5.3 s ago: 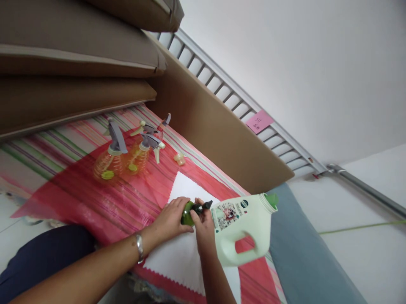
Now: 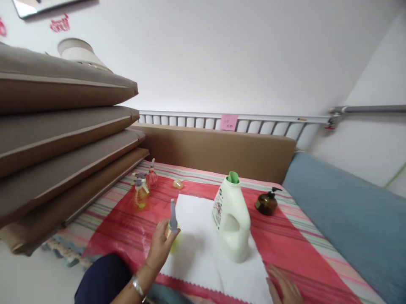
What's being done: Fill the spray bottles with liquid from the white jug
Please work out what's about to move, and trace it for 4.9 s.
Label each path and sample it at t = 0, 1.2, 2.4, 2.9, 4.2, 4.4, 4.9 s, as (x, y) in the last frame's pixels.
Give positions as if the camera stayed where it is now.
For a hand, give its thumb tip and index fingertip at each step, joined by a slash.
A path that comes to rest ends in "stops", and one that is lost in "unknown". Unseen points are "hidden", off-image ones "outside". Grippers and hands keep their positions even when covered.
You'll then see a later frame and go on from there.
yellow-green spray bottle: (172, 238) (185, 240) (180, 235) (180, 236) (177, 236) stops
grey spray head with pale green trigger: (173, 216) (193, 227) (186, 220) (184, 220) (184, 226) (184, 223) (213, 198)
left hand: (177, 229)/(175, 223) (189, 240)/(188, 227) (185, 236)/(181, 224) (185, 237)/(180, 224) stops
right hand: (269, 281)/(265, 270) (187, 232)/(190, 232) (191, 232)/(198, 224) (189, 233)/(195, 225) (190, 220)/(190, 217) (181, 222)/(186, 212) (217, 200)/(220, 188)

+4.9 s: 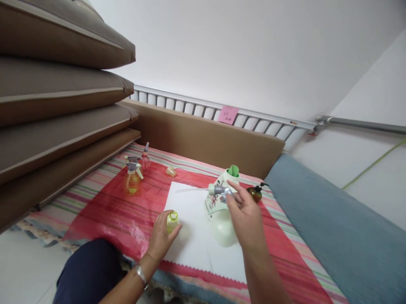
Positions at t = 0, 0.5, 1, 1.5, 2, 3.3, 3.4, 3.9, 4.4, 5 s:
grey spray head with pale green trigger: (220, 191) (196, 228) (188, 236) stops
white jug with green spout: (223, 209) (223, 209) (223, 209) (227, 206) (245, 238) (239, 232) (239, 232) (240, 230) (240, 228) (240, 225)
left hand: (178, 224)/(173, 213) (177, 225)/(171, 214) (178, 226)/(172, 213) (178, 228)/(173, 211) (182, 227)/(177, 210) (183, 230)/(178, 210) stops
right hand: (226, 193)/(228, 181) (195, 227)/(199, 222) (238, 225)/(242, 216) (232, 206)/(235, 207) (246, 218)/(249, 218) (233, 223)/(238, 213) (233, 223)/(238, 213) (234, 221)/(239, 212) (233, 220)/(239, 211) (233, 218)/(238, 209)

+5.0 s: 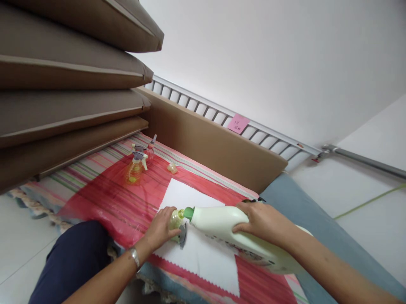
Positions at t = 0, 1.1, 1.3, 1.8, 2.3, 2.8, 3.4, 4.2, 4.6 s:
yellow-green spray bottle: (176, 220) (175, 220) (175, 221) (175, 220) (175, 220) (175, 221) (174, 220) (168, 219) (166, 220)
white jug with green spout: (242, 236) (242, 233) (242, 233) (242, 232) (241, 232) (242, 231) (240, 234) (227, 205) (217, 188)
left hand: (179, 230)/(178, 210) (179, 230)/(177, 210) (179, 230)/(177, 210) (179, 230)/(177, 210) (179, 230)/(177, 210) (179, 231)/(177, 210) (178, 229)/(177, 209) (172, 226)/(170, 207) (171, 226)/(168, 208)
right hand: (235, 228)/(242, 220) (234, 227)/(242, 219) (234, 226)/(242, 219) (234, 226)/(242, 218) (234, 225)/(243, 218) (234, 225)/(241, 216) (233, 228)/(240, 220) (238, 199)/(237, 202) (219, 189)/(220, 193)

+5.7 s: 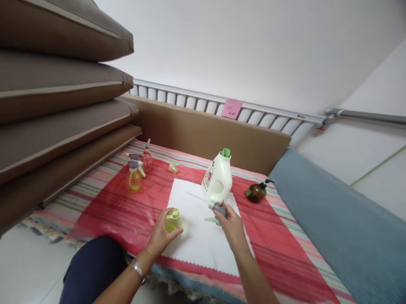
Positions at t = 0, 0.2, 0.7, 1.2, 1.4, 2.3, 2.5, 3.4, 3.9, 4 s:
grey spray head with pale green trigger: (219, 210) (223, 207) (212, 207) (181, 206) stops
left hand: (179, 228)/(174, 210) (180, 228)/(174, 210) (180, 229)/(174, 210) (181, 229)/(174, 210) (181, 229)/(174, 210) (183, 230)/(176, 210) (183, 230)/(177, 210) (183, 231)/(176, 209) (183, 218)/(180, 209) (183, 218)/(180, 210)
right hand: (215, 210)/(216, 204) (220, 208)/(218, 201) (207, 210)/(205, 206) (179, 212)/(181, 209) stops

